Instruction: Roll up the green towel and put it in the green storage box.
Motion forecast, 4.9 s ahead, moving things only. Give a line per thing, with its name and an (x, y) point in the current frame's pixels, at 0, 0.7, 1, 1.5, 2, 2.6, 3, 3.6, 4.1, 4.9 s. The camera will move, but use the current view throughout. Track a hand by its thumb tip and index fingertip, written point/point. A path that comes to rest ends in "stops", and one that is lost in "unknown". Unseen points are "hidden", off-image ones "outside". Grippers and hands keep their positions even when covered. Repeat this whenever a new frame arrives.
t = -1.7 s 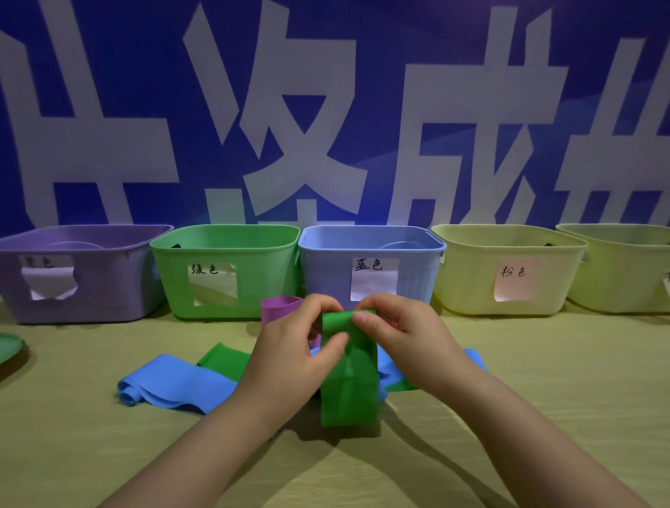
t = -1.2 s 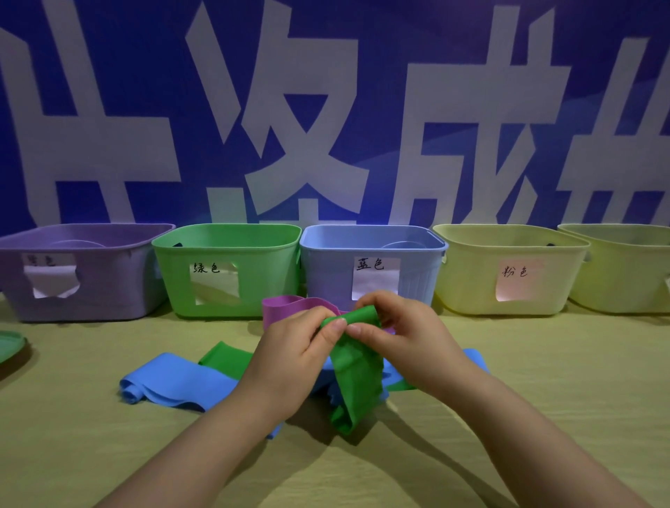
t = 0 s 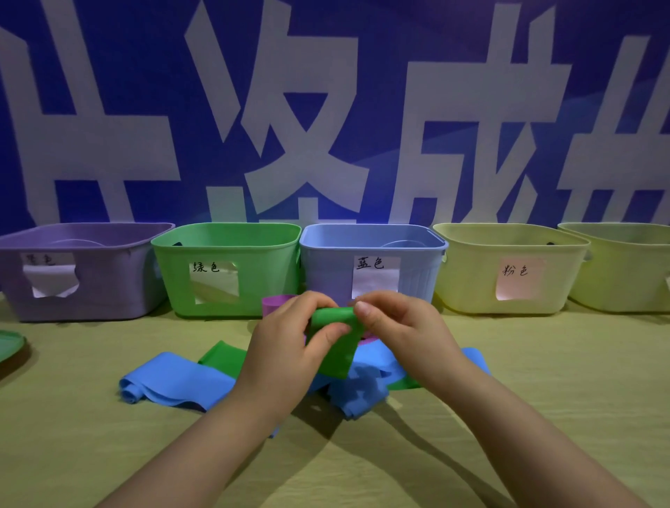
green towel strip: (336, 344) (336, 323) (336, 323) (333, 324) (339, 335) (347, 349) (341, 354) (346, 332) (358, 359) (353, 364)
left hand: (352, 323)/(337, 315) (357, 319)/(344, 304) (359, 330)/(347, 316) (352, 333)/(338, 293) (339, 306)/(344, 303) (338, 306)/(347, 298) (337, 312)/(340, 300) (327, 300)/(349, 300) (339, 322)/(355, 321) (334, 327)/(346, 315)
right hand: (343, 301)/(344, 313) (355, 302)/(352, 334) (356, 296)/(357, 346) (350, 308)/(349, 313) (354, 322)/(351, 295) (353, 306)/(348, 302) (347, 318)/(348, 301) (361, 304)/(366, 289) (359, 309)/(363, 294) (357, 308)/(361, 294)

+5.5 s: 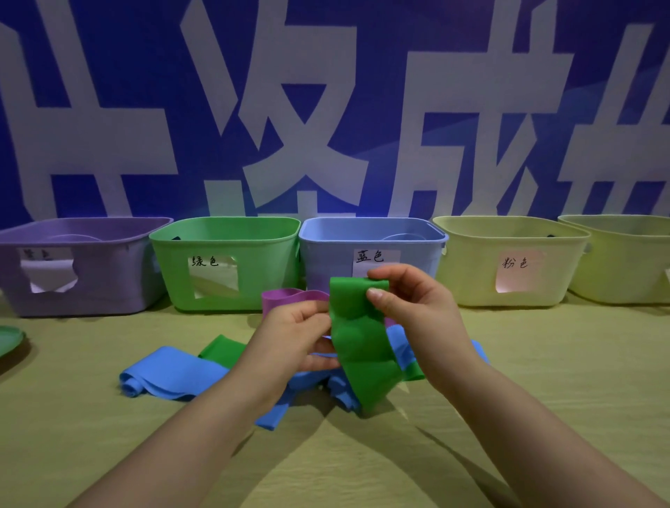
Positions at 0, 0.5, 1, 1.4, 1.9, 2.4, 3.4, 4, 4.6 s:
green towel strip: (363, 341) (346, 351) (360, 336) (355, 345) (375, 324) (351, 336) (336, 350) (339, 340) (342, 338)
left hand: (337, 317)/(356, 316) (359, 330)/(356, 302) (343, 314)/(367, 325) (353, 341)/(368, 330) (356, 340)/(369, 360) (337, 299)/(329, 260) (349, 313)/(340, 294) (343, 310)/(335, 301) (346, 315)/(338, 294)
right hand: (364, 293)/(366, 278) (360, 300)/(362, 284) (373, 279)/(372, 267) (365, 285)/(365, 274) (392, 263)/(390, 254) (364, 286)/(360, 277) (350, 293)/(352, 299) (348, 293)/(345, 308) (349, 292)/(346, 307)

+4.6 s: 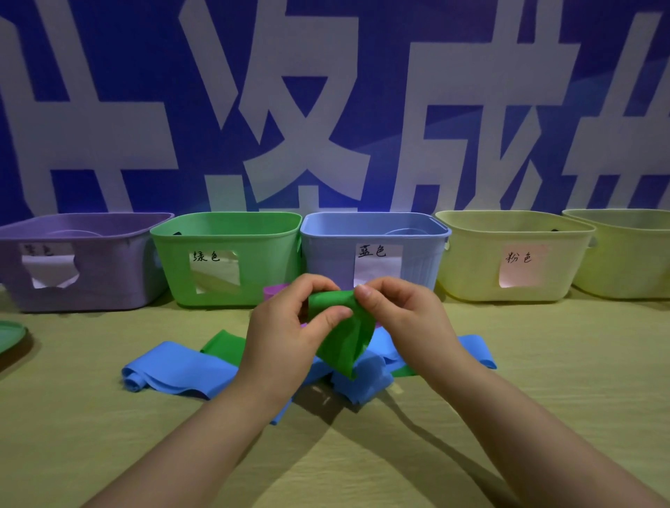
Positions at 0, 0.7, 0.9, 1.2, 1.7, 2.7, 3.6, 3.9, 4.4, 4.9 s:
green towel strip: (344, 333) (339, 325) (340, 307) (341, 315) (340, 311) (327, 309) (257, 267) (229, 201) hidden hidden
left hand: (349, 309)/(341, 289) (351, 308)/(330, 299) (350, 308)/(329, 303) (359, 317)/(342, 300) (358, 322)/(341, 304) (341, 300)/(322, 307) (267, 277)/(254, 276) (232, 206)/(226, 197) (244, 213)/(241, 198) (288, 214)/(291, 219)
right hand: (352, 287)/(349, 301) (350, 288)/(346, 297) (348, 295)/(350, 295) (350, 286)/(349, 314) (350, 287)/(348, 307) (339, 299)/(333, 291) (262, 274)/(258, 257) (231, 207)/(231, 192) (241, 220)/(242, 211) (296, 216)/(286, 215)

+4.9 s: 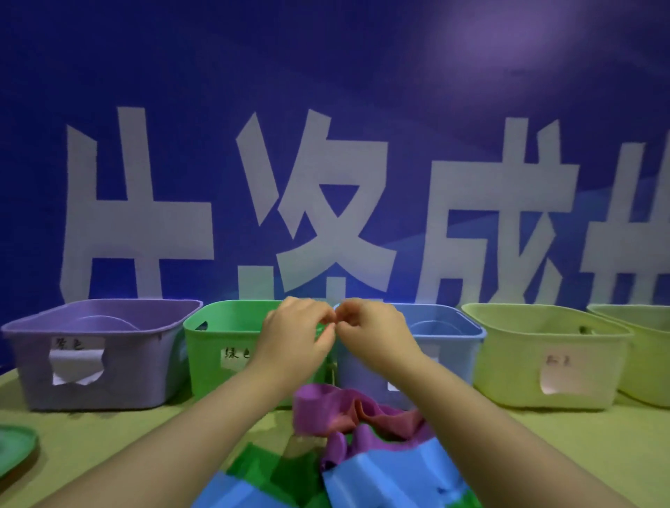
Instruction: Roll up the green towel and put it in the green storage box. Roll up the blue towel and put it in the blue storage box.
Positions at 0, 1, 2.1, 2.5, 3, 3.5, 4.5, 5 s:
blue towel strip: (396, 478) (423, 461) (400, 428) (376, 424) (376, 436) (397, 432) (413, 437) (416, 443)
left hand: (337, 322)/(334, 322) (464, 505)/(443, 440) (358, 455)/(352, 418) (386, 422)/(362, 426) (386, 409)/(390, 415) (402, 409)/(406, 424) (425, 419)/(428, 428) (429, 419)/(417, 437)
right hand: (340, 321)/(329, 318) (467, 454)/(442, 427) (479, 414)/(466, 412) (444, 450)/(413, 399) (406, 470)/(401, 439) (425, 440)/(436, 448) (434, 418)/(440, 416) (435, 418)/(425, 429)

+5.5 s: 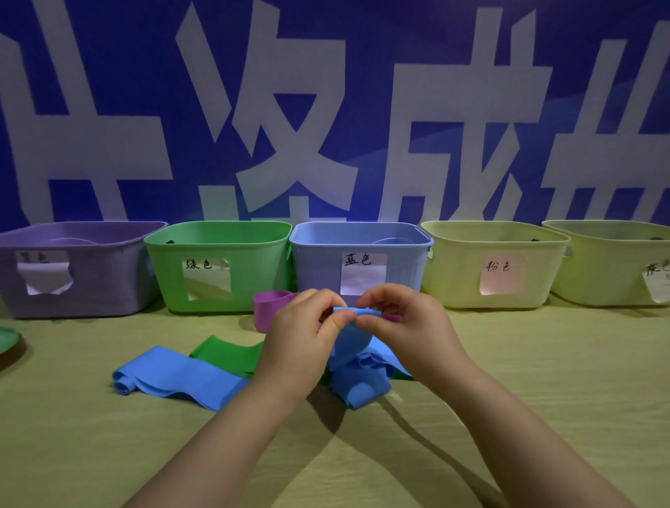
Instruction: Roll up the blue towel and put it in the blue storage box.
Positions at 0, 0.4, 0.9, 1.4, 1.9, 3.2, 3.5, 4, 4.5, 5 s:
blue towel strip: (352, 330) (352, 330) (355, 330) (359, 329) (357, 326) (362, 326) (361, 325) (365, 326) (368, 327) (363, 328)
left hand: (349, 306)/(345, 319) (352, 304)/(342, 317) (351, 312)/(353, 312) (353, 301)/(352, 309) (349, 305)/(345, 307) (354, 311)/(352, 304) (350, 301)/(346, 307) (357, 306)/(355, 302) (359, 304)/(354, 309) (353, 295)/(348, 310)
right hand: (349, 315)/(357, 313) (351, 307)/(347, 313) (359, 304)/(351, 308) (358, 307)/(356, 310) (351, 304)/(351, 306) (357, 300)/(362, 310) (358, 291)/(362, 314) (358, 293)/(368, 311) (358, 301)/(356, 301) (348, 308)/(355, 284)

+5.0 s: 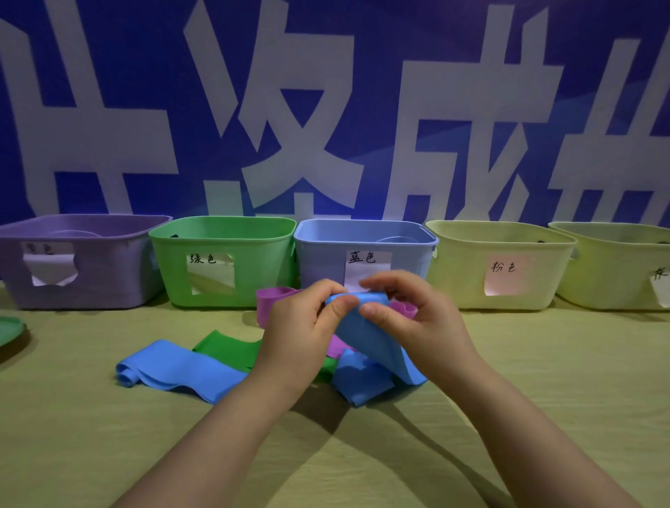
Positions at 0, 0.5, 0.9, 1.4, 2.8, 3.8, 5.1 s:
blue towel strip: (367, 326) (372, 327) (376, 326) (374, 324) (376, 302) (373, 304) (367, 318)
left hand: (358, 292)/(353, 307) (362, 307)/(358, 298) (363, 292)/(352, 312) (354, 299)/(353, 299) (366, 307)/(359, 295) (367, 303)/(362, 290) (365, 315)/(361, 313)
right hand: (353, 305)/(361, 281) (362, 293)/(370, 294) (362, 297)/(366, 287) (359, 298)/(365, 275) (361, 296)/(375, 295) (370, 304)/(376, 292) (360, 333)/(355, 306)

